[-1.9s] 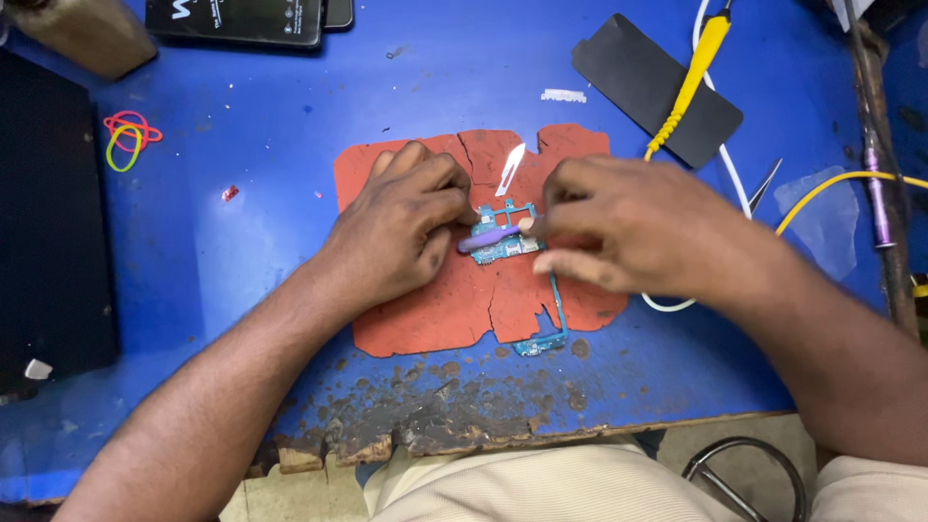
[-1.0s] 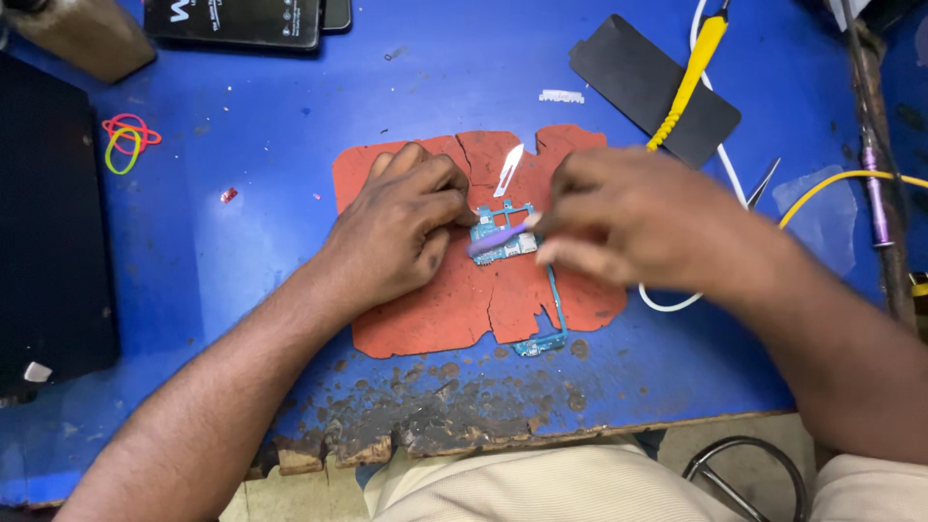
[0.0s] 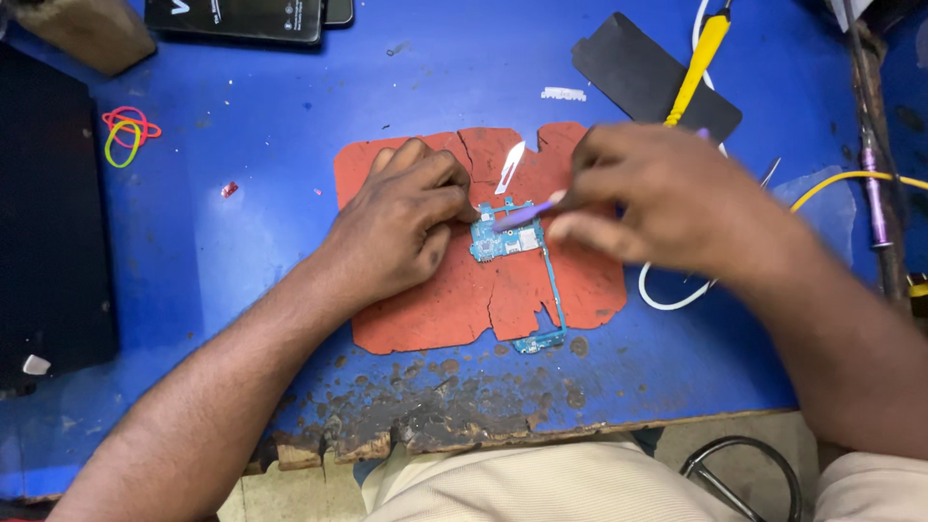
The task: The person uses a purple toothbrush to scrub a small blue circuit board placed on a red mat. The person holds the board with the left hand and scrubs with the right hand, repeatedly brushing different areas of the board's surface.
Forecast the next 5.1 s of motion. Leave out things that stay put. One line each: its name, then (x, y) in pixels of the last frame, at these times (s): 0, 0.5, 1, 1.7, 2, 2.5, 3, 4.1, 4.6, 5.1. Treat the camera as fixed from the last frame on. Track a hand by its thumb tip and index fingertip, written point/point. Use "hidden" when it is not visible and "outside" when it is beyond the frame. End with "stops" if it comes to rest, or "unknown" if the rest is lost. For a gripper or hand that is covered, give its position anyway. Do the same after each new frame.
purple toothbrush: (534, 212) (534, 218) (508, 238) (542, 211) (543, 205) (527, 224) (508, 241) (505, 237) (516, 222) (507, 216)
right hand: (554, 243)/(570, 214) (556, 245)/(570, 219) (552, 267)/(565, 234) (554, 233)/(574, 212) (551, 231)/(573, 207) (555, 249)/(570, 223) (550, 267)/(568, 236) (548, 265)/(561, 233) (543, 255)/(554, 231) (544, 249)/(546, 223)

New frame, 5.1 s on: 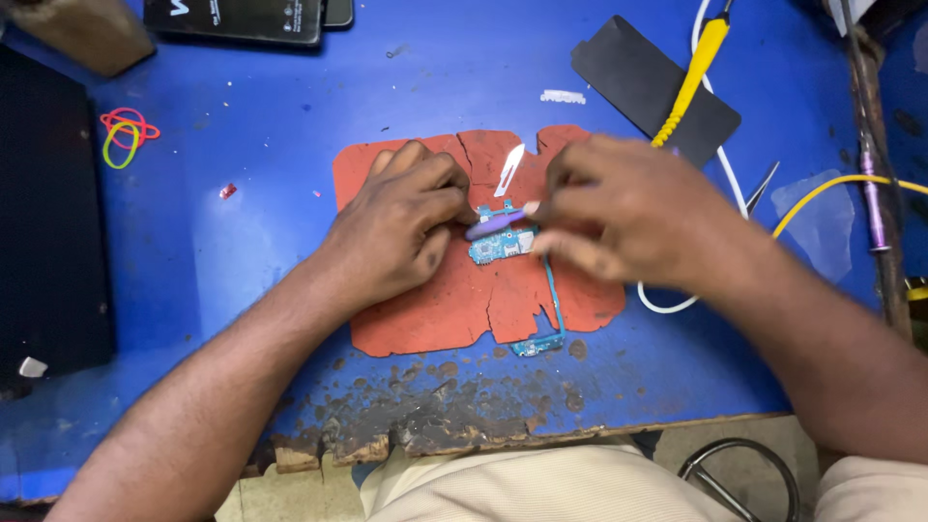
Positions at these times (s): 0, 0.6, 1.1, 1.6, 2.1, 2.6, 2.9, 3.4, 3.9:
purple toothbrush: (508, 219) (499, 229) (497, 226) (506, 211) (521, 201) (520, 222) (525, 224) (509, 243) (516, 238)
left hand: (436, 228)/(460, 224) (434, 230)/(476, 207) stops
right hand: (544, 252)/(547, 226) (546, 258)/(553, 224) (547, 257)/(544, 218) (540, 240)/(547, 213) (539, 232)/(546, 204) (548, 249)/(557, 226) (546, 246)/(561, 225) (547, 263)/(554, 242) (554, 259)/(559, 232)

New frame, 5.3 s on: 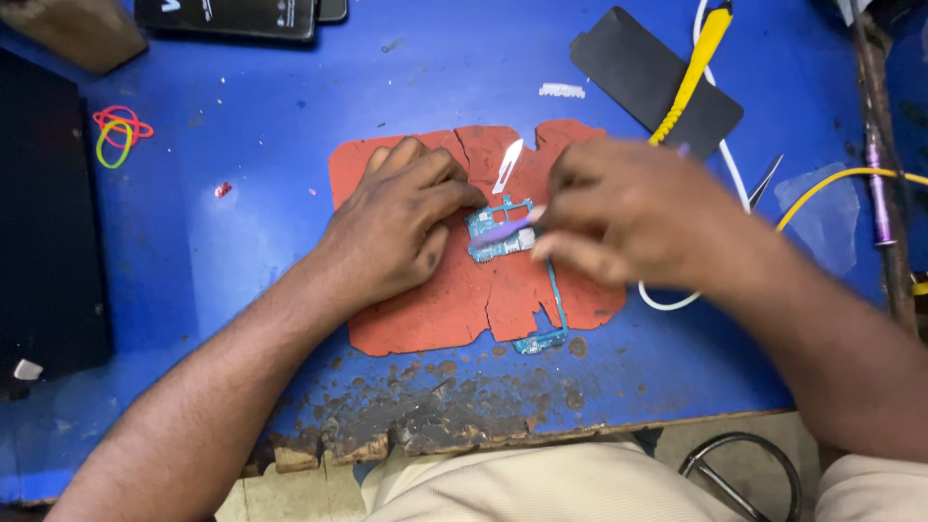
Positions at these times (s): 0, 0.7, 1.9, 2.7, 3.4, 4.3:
purple toothbrush: (512, 228) (494, 247) (513, 215) (505, 215) (490, 228) (498, 229)

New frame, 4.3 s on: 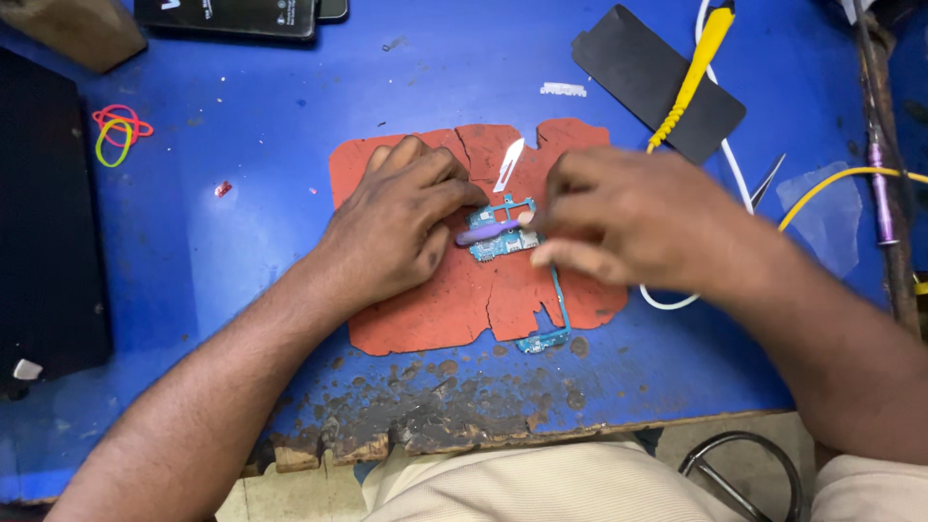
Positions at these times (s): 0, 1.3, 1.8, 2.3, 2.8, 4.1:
purple toothbrush: (499, 229) (528, 219) (521, 226) (502, 242) stops
right hand: (548, 264)/(549, 234) (558, 248)/(561, 225) (565, 258)/(560, 228) (555, 277)/(550, 242) (550, 273)/(550, 235) (555, 266)/(549, 237)

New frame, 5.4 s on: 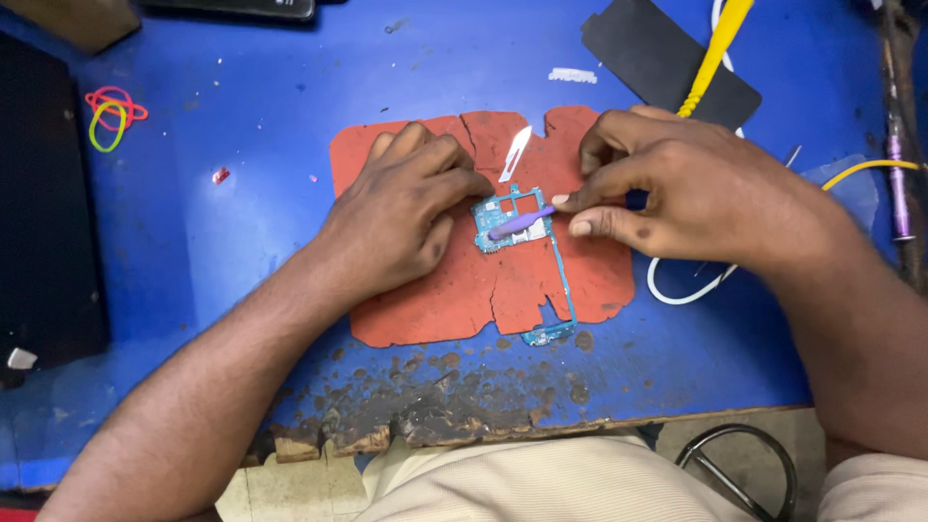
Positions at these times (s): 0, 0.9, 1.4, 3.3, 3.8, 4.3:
purple toothbrush: (534, 216) (547, 202) (514, 228) hidden hidden (357, 4)
left hand: (438, 222)/(483, 190) (438, 219)/(483, 190) (438, 214)/(484, 188) (439, 219)/(484, 181) (453, 213)/(492, 176) (467, 208)/(494, 188)
right hand: (568, 247)/(561, 216) (576, 230)/(569, 201) (564, 255)/(558, 224) unknown

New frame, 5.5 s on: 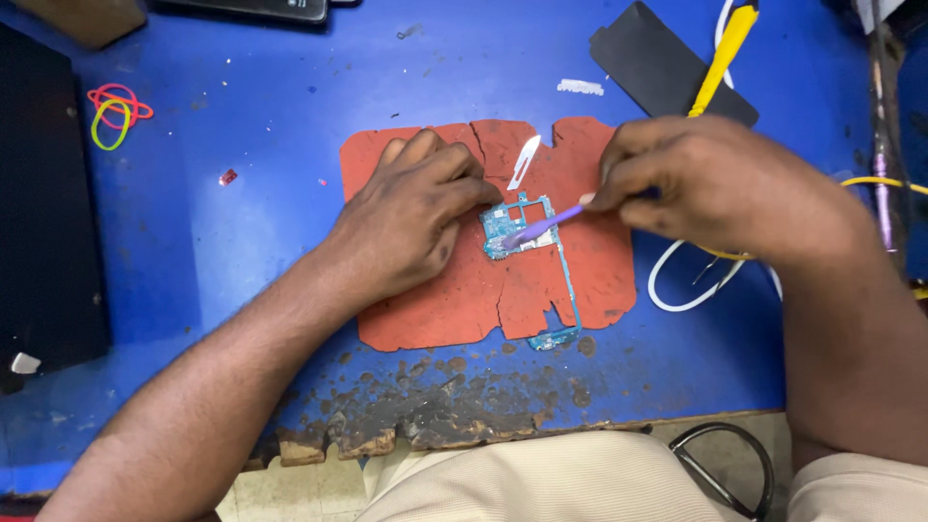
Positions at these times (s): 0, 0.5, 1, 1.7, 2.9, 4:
purple toothbrush: (555, 220) (532, 233) (514, 242) (540, 223) (529, 225) (544, 225)
right hand: (612, 226)/(583, 208) (601, 232)/(574, 220) (586, 242)/(571, 228) (592, 226)/(567, 211) (589, 222)/(565, 208) (599, 232)/(574, 215)

